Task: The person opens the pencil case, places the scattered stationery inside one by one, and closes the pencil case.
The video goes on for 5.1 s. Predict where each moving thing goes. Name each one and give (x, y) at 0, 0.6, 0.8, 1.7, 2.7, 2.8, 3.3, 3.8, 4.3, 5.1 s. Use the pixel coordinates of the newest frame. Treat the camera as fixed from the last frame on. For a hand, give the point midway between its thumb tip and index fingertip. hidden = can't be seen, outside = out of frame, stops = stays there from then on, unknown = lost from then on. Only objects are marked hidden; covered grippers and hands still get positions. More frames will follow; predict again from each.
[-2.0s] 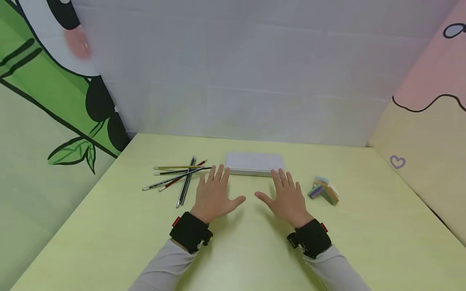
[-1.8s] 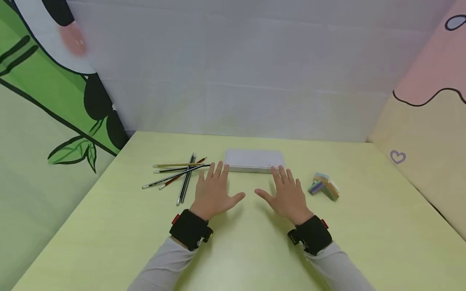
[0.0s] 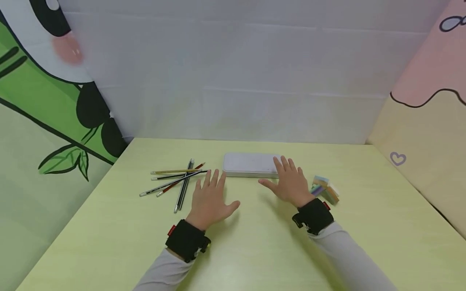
white plastic pencil case: (252, 164) (252, 164) (252, 164) (252, 164) (252, 166) (250, 165) (248, 155) (247, 152) (251, 154) (251, 167)

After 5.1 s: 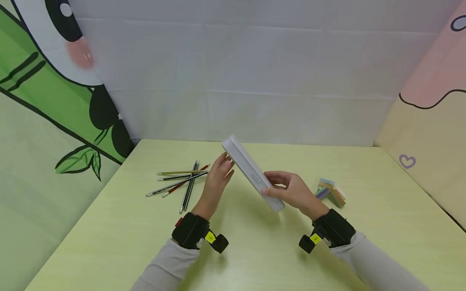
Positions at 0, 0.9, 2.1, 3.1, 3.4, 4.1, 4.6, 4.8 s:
white plastic pencil case: (253, 173) (249, 182) (250, 186) (247, 187) (248, 187) stops
left hand: (222, 156) (231, 162) stops
right hand: (258, 182) (253, 190) (253, 194) (250, 195) (252, 194) stops

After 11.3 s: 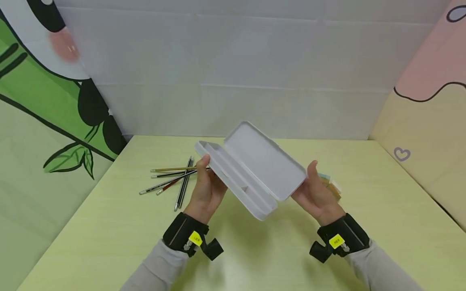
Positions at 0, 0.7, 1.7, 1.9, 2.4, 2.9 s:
white plastic pencil case: hidden (253, 171) (257, 176) (255, 178) (252, 188) (256, 168)

